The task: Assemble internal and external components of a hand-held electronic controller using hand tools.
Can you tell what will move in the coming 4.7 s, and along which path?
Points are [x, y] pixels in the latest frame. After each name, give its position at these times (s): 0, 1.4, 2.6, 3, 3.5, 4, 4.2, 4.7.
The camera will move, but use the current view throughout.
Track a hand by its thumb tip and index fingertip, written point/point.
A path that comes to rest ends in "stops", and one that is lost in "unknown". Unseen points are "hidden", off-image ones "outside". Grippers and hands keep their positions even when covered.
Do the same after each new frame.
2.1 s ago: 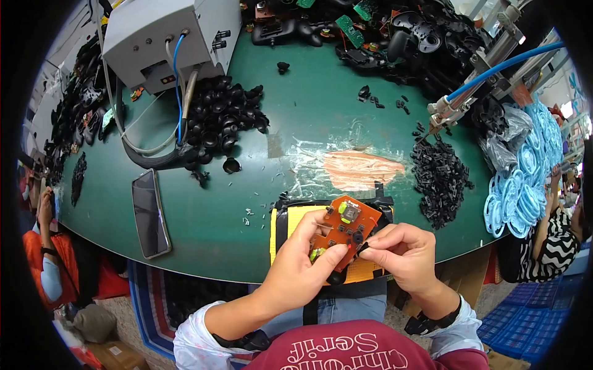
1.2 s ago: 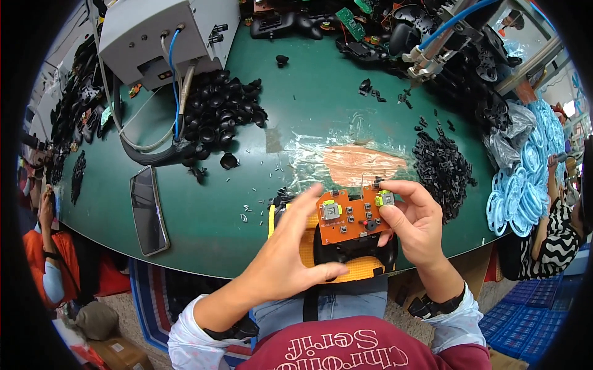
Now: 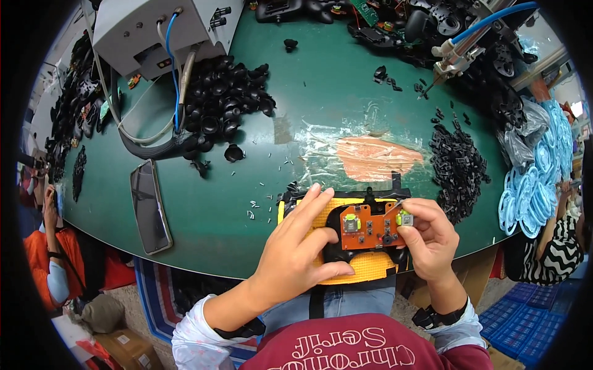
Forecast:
orange circuit board: [372, 227] [363, 229] [354, 230] stops
black thumbstick cap: [233, 154] [233, 154] [233, 154] [310, 180] [402, 212] [401, 213] [400, 215] [376, 220]
black thumbstick cap: [202, 167] [202, 167] hidden [222, 190] [289, 242] [327, 225] stops
left hand: [347, 273]/[327, 247] [338, 271]/[348, 252] [208, 174]/[205, 156] [229, 201]/[223, 182] [297, 248]/[293, 229] [327, 236]/[326, 218] [327, 240]/[325, 219] [325, 243]/[328, 220]
right hand: [401, 226]/[405, 205] [388, 240]/[377, 229] [317, 167]/[310, 158] [281, 168]/[272, 161] [410, 220]/[407, 213] [404, 224]/[405, 211] [404, 229]/[410, 215] [382, 240]/[387, 228]

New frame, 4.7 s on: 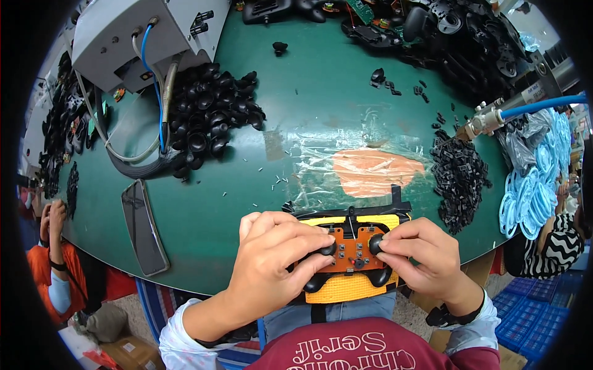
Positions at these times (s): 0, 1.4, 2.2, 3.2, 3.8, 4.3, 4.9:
black controller back shell: [350, 259] [350, 259] [350, 259] hidden hidden hidden [362, 293]
black controller front shell: hidden [516, 116] [399, 194] [348, 253] [347, 253] [347, 252] [363, 277]
left hand: [324, 262]/[326, 241] [276, 244]/[282, 227] [313, 285]/[311, 256] [330, 270]/[319, 215] [325, 271]/[323, 220] [335, 277]/[320, 218] [335, 298]/[339, 259]
right hand: [383, 257]/[388, 247] [536, 134]/[538, 122] [421, 246]/[449, 166] [372, 276]/[367, 236] [370, 278]/[366, 242] [368, 281]/[368, 245] [359, 299]/[370, 260]

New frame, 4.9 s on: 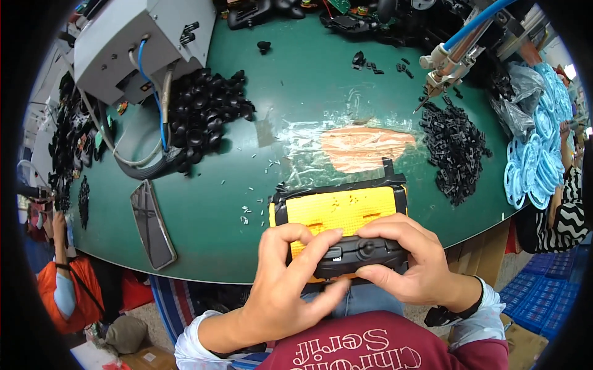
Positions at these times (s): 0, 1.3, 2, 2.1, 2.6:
black controller back shell: [359, 265] [351, 243] [360, 224] [354, 227] [350, 230]
hanging power screwdriver with blue hose: [463, 44] [463, 44] [461, 14] [478, 26] [508, 290]
left hand: [335, 275]/[332, 230] [321, 268]/[316, 243] [358, 248]/[385, 214] [357, 247]/[386, 215] [352, 251]/[386, 224]
right hand: [359, 273]/[364, 230] [378, 256]/[380, 231] unknown

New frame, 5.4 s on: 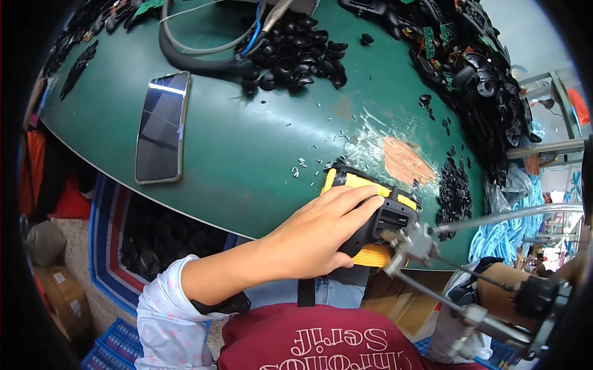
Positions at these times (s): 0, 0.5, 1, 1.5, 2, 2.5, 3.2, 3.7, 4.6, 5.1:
black controller back shell: [382, 222] [382, 227] [411, 217] [432, 200] [461, 187] hidden hidden hidden hidden hidden
black controller front shell: hidden hidden [409, 231] [429, 216] [458, 201] hidden hidden hidden hidden hidden
hanging power screwdriver with blue hose: hidden [437, 308] [547, 154] [540, 118] stops
orange circuit board: hidden hidden hidden hidden hidden hidden [495, 172] [425, 200] [402, 219] [391, 233]
black controller back shell: hidden hidden hidden hidden hidden hidden [523, 181] [462, 263] [391, 257] [422, 239]
left hand: [347, 262]/[382, 198] [350, 257]/[382, 201] [372, 248]/[396, 203] [422, 228]/[401, 184] [442, 207]/[451, 162] [249, 293]/[289, 224] [369, 252]/[380, 231] [432, 221]/[433, 203] [397, 241]/[405, 209] [386, 246]/[386, 223]

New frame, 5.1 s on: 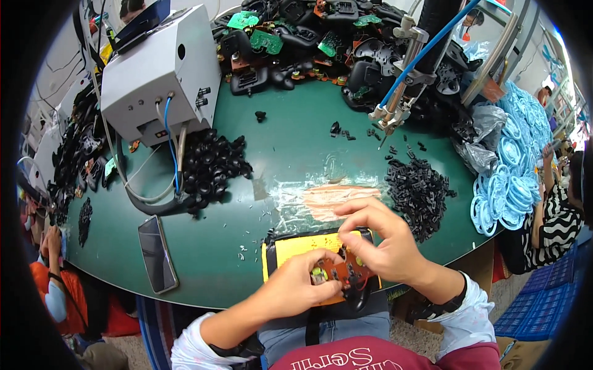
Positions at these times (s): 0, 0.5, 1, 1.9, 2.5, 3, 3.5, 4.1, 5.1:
orange circuit board: [341, 270] [313, 269] [315, 262] [315, 263] [316, 262] [320, 260] [327, 257] [331, 257] [342, 235]
black controller back shell: [356, 289] [356, 289] [356, 289] [356, 289] [356, 289] [356, 289] [356, 289] [356, 289] [336, 273]
small black plastic piece: hidden hidden hidden [368, 225] [368, 244] [371, 250] [350, 268] hidden hidden
left hand: [338, 283]/[335, 263] [302, 269]/[308, 264] [299, 259]/[311, 255] [316, 275]/[305, 260] [315, 274]/[305, 259] [320, 273]/[309, 257] [333, 270]/[325, 254] [335, 274]/[322, 257] [314, 300]/[312, 281]
right hand: [348, 237]/[345, 225] [350, 140]/[359, 135] [374, 153]/[377, 151] [374, 233]/[370, 223] [371, 244]/[373, 239] [375, 250]/[377, 247] [355, 269]/[356, 262] [352, 278]/[361, 250] [366, 225]/[362, 206]

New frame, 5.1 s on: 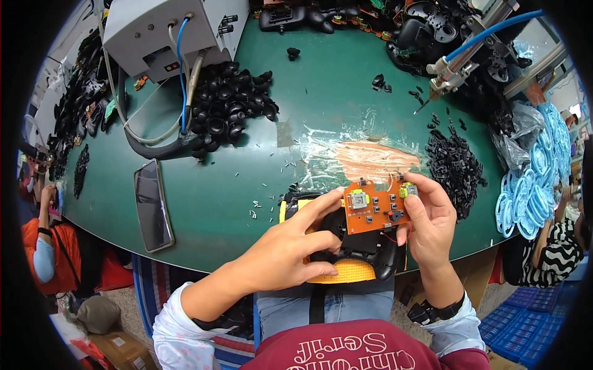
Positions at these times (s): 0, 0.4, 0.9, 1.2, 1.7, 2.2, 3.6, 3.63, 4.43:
orange circuit board: [378, 204] [365, 226] [361, 230] [357, 229] [361, 229] stops
black thumbstick cap: hidden hidden hidden hidden hidden [287, 116] [385, 222] stops
left hand: [333, 275]/[336, 253] [343, 269]/[326, 242] [335, 265]/[342, 249] [335, 268]/[346, 249] [321, 259]/[326, 238] [240, 126]/[245, 117] [339, 241]/[342, 218] [338, 241]/[343, 219] [330, 246]/[344, 227]
right hand: [407, 197]/[405, 174] [392, 225]/[395, 204] [386, 229]/[390, 209] [381, 229]/[380, 215] [384, 226]/[371, 207] [296, 113]/[297, 106] [391, 232]/[397, 222] [391, 233]/[397, 222] [392, 237]/[389, 222]

